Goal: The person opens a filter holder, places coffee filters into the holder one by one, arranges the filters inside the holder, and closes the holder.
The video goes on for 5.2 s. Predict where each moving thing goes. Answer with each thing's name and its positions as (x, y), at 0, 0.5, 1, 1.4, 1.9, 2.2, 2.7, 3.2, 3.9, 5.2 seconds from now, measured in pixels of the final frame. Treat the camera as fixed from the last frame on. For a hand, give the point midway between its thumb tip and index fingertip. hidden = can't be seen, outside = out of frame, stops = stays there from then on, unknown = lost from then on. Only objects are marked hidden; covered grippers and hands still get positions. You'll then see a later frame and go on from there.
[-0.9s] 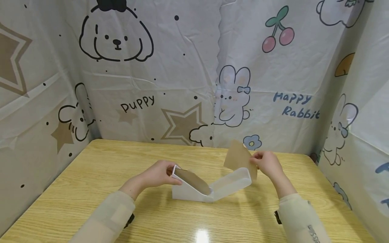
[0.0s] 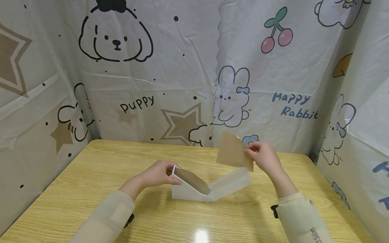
brown paper coffee filter: (233, 152) (228, 148) (221, 150) (211, 157) (204, 161) (202, 162) (200, 165) (198, 168) (194, 176) (190, 178)
right hand: (240, 150) (235, 146) (228, 147) (219, 153) (212, 157) (210, 158) (207, 161) (204, 164) (200, 172) (195, 182)

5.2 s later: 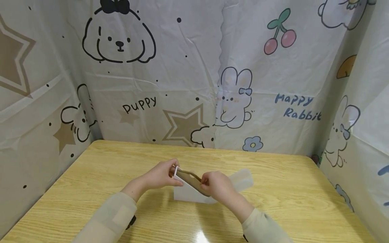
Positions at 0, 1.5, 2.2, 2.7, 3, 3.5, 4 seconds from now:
right hand: (198, 183) (230, 173) (215, 165) (204, 171) (204, 174) (202, 179) (201, 181)

